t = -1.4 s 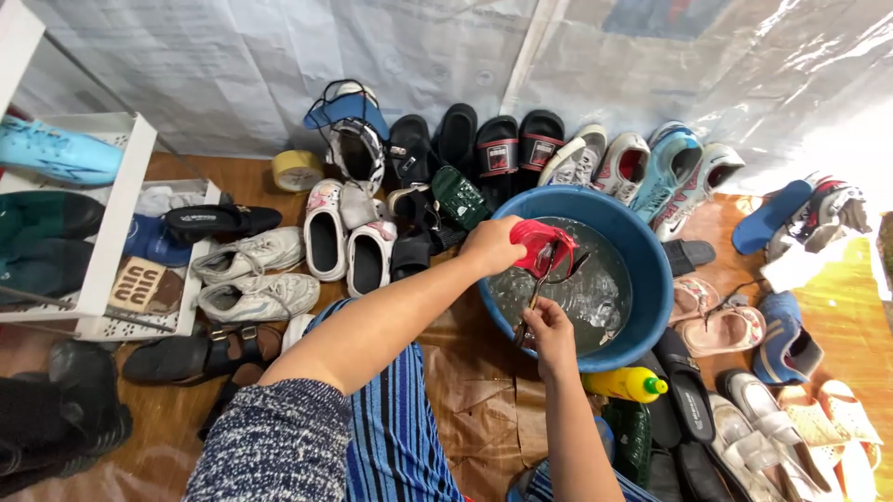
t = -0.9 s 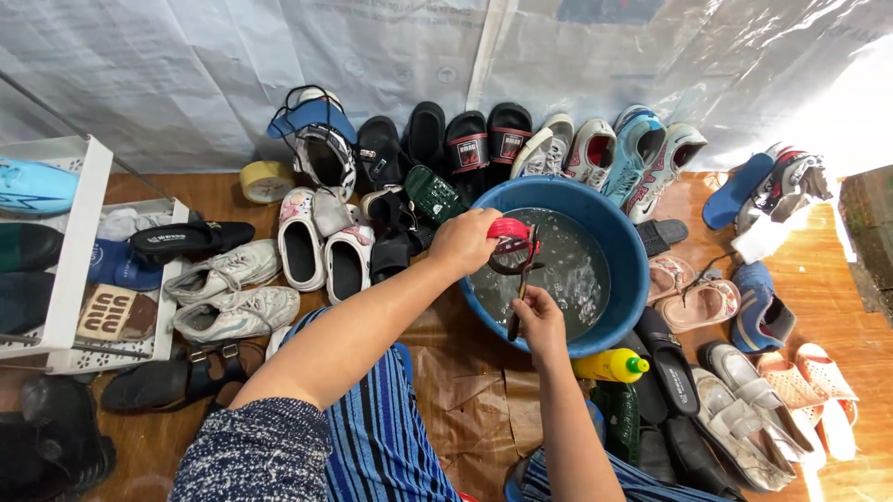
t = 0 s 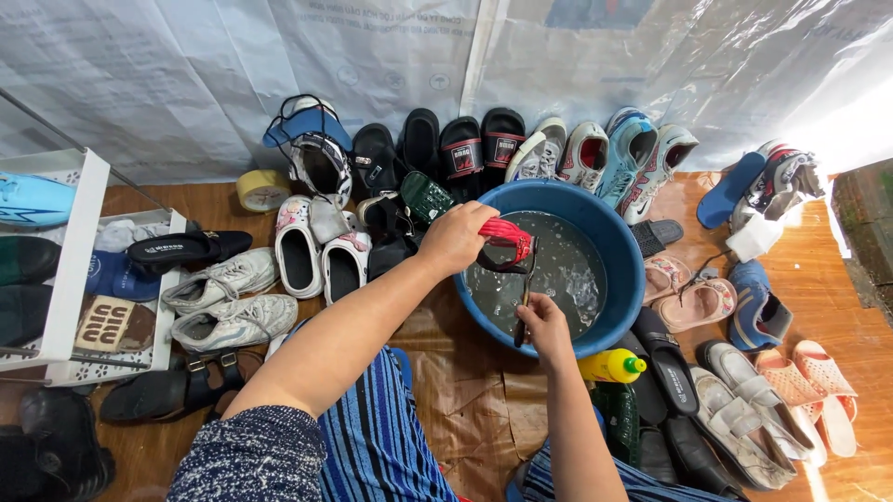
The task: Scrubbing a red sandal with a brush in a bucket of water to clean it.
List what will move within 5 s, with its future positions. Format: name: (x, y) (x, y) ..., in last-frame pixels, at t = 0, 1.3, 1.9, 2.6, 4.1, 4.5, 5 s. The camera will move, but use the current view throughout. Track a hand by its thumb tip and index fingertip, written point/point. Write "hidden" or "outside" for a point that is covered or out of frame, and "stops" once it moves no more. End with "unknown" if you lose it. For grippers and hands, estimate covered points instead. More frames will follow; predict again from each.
dark toothbrush: (526, 289) (533, 287) (533, 288) (526, 288) (521, 279) (507, 271) (499, 272)
left hand: (485, 236)/(495, 217) (482, 225)/(487, 204) (480, 224)/(485, 203) (480, 227)/(482, 208) (471, 233)/(464, 224) (481, 237)/(469, 229) (481, 230)/(466, 219)
right hand: (521, 307)/(523, 299) (528, 305)/(530, 296) (526, 303)/(529, 297) (519, 305)/(521, 300) (523, 303)/(522, 275) (510, 303)/(513, 275) (499, 306)/(500, 285)

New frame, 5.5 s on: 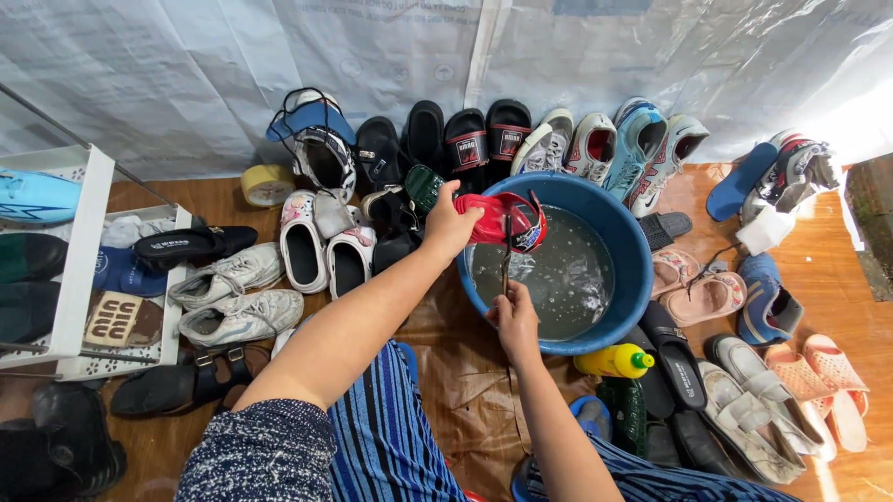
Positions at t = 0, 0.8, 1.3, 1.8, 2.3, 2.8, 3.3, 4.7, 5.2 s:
red slide sandal: (498, 220) (508, 212) (501, 216) (501, 221) (492, 215) (487, 199) (493, 209) (509, 231) (494, 206)
dark toothbrush: (507, 265) (533, 261) (531, 263) (535, 261) (529, 260) (538, 256) (538, 262) (571, 234) (552, 245)
left hand: (480, 205)/(457, 185) (476, 197)/(467, 198) (470, 202)/(461, 198) (472, 204)/(461, 196) (464, 203)/(458, 183) (445, 194)/(437, 174) (460, 206)/(463, 176) (473, 221)/(484, 194) (457, 201)/(458, 176)
right hand: (504, 298)/(503, 285) (518, 294)/(520, 284) (518, 297)/(517, 287) (522, 292)/(523, 283) (520, 292)/(518, 282) (527, 292)/(525, 284) (531, 291)/(529, 283) (540, 262)/(555, 258) (550, 271)/(548, 262)

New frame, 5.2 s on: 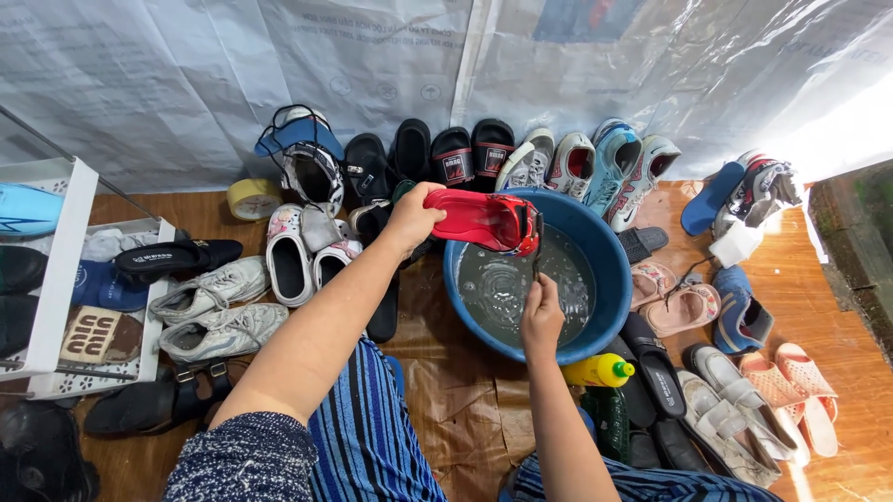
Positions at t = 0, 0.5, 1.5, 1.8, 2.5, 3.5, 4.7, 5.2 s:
red slide sandal: (481, 220) (496, 239) (488, 230) (465, 221) (491, 237) (514, 242) (500, 241) (491, 244)
dark toothbrush: (537, 258) (556, 246) (527, 247) (492, 266) (542, 236) (584, 250) (521, 268) (521, 269)
left hand: (446, 215)/(447, 191) (461, 229)/(473, 201) (509, 244)/(505, 250) (485, 214)/(482, 227) (518, 269)/(506, 268) (466, 247)/(477, 186) (455, 223)/(458, 226) (450, 223)/(455, 223)
right hand: (536, 283)/(534, 275) (530, 270)/(549, 251) (508, 270)/(515, 266) (484, 287)/(484, 279) (509, 268)/(536, 258) (540, 270)/(554, 267) (525, 299)/(527, 268) (542, 336)/(536, 337)

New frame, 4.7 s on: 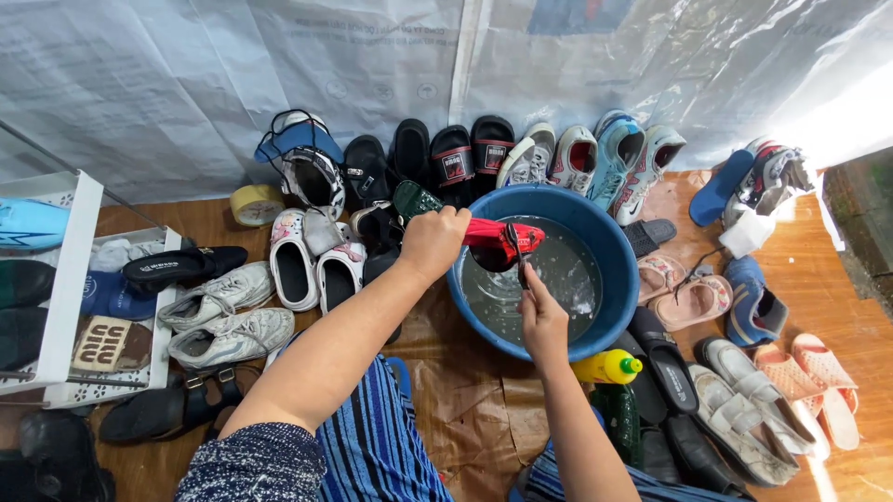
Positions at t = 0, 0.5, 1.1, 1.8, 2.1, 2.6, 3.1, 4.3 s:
red slide sandal: (498, 238) (489, 242) (486, 239) (488, 240) (491, 237) (496, 235) (502, 231) (495, 221)
dark toothbrush: (520, 265) (520, 266) (520, 266) (535, 267) (552, 264) (558, 267) (565, 267) (507, 270)
right hand: (526, 296)/(526, 265) (547, 331)/(541, 333) (535, 294)/(529, 272) (549, 298)/(543, 275) (560, 295)/(557, 273) (565, 293)/(561, 276) (567, 291)/(564, 276) (510, 304)/(513, 283)

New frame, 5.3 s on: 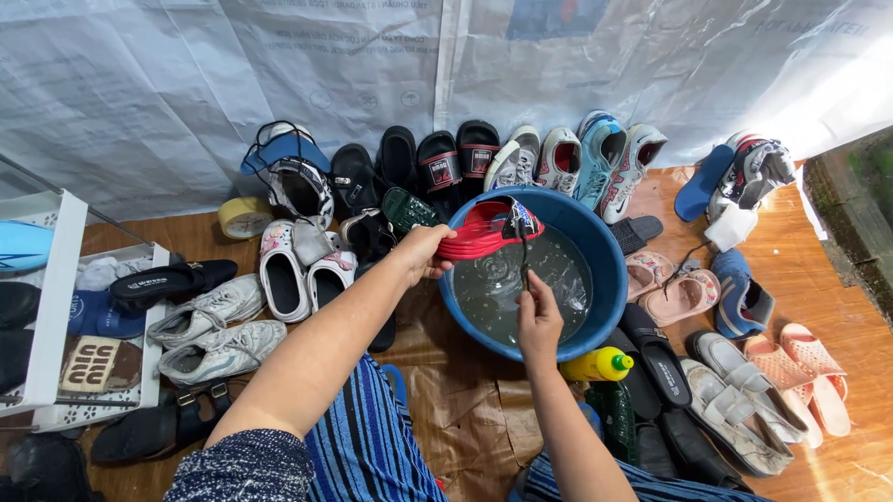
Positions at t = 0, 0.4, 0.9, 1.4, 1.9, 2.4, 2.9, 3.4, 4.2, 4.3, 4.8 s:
red slide sandal: (488, 230) (486, 235) (482, 226) (484, 231) (477, 225) (494, 249) (513, 261) (488, 219) (501, 225) (503, 228) (505, 242)
dark toothbrush: (525, 262) (527, 264) (483, 279) (512, 269) (491, 272) (504, 251) (547, 242) (534, 250) (540, 251) (542, 255) (527, 262)
left hand: (453, 233)/(449, 240) (451, 232)/(448, 240) (451, 229)/(448, 237) (451, 231)/(450, 237) (448, 227)/(446, 221) (473, 242)/(470, 247) (501, 279)/(513, 244) (491, 243)/(489, 230) (492, 253)/(490, 231) (497, 252)/(491, 235) (500, 228)/(486, 225)
right hand: (528, 295)/(530, 273) (528, 296)/(530, 275) (495, 304)/(492, 286) (522, 299)/(519, 279) (504, 301)/(501, 282) (491, 285)/(510, 249) (526, 283)/(533, 261) (551, 292)/(548, 260) (548, 294)/(550, 266) (548, 296)/(551, 268) (529, 297)/(536, 269)

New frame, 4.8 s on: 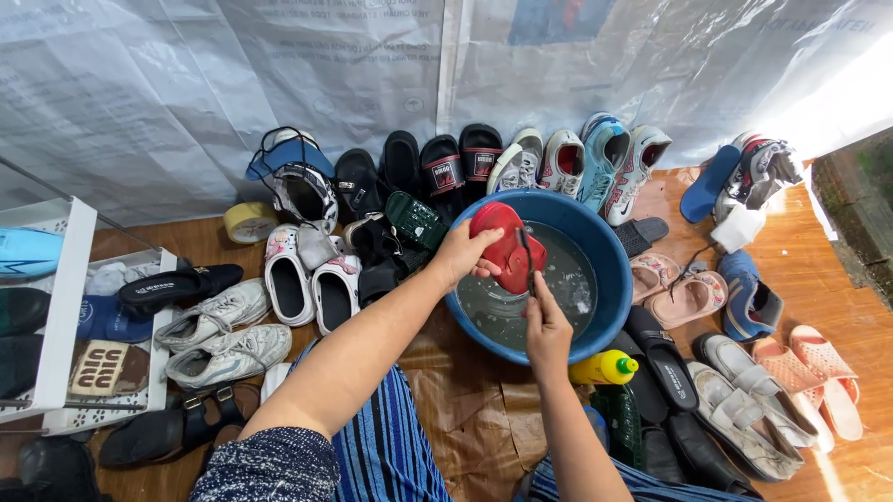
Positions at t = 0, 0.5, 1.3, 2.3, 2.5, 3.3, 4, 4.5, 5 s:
red slide sandal: (507, 245) (515, 250) (505, 237) (500, 221) (498, 223) (492, 214) (486, 223) (485, 228) (505, 237)
dark toothbrush: (529, 265) (538, 265) (546, 267) (515, 267) (549, 272) (526, 269) (547, 288) (551, 272) (529, 259)
left hand: (501, 231)/(488, 228) (515, 239)/(502, 240) (489, 231)/(479, 219) (474, 197)/(470, 208) (477, 200)/(472, 209) (462, 189)/(462, 199) (465, 210)/(450, 196) (472, 220)/(462, 197) (486, 238)/(482, 207)
right hand: (532, 299)/(537, 272) (533, 299)/(544, 274) (542, 301)/(551, 273) (517, 307)/(523, 277) (549, 307)/(555, 279) (529, 308)/(535, 280) (555, 315)/(553, 294) (556, 308)/(557, 286) (538, 300)/(537, 276)

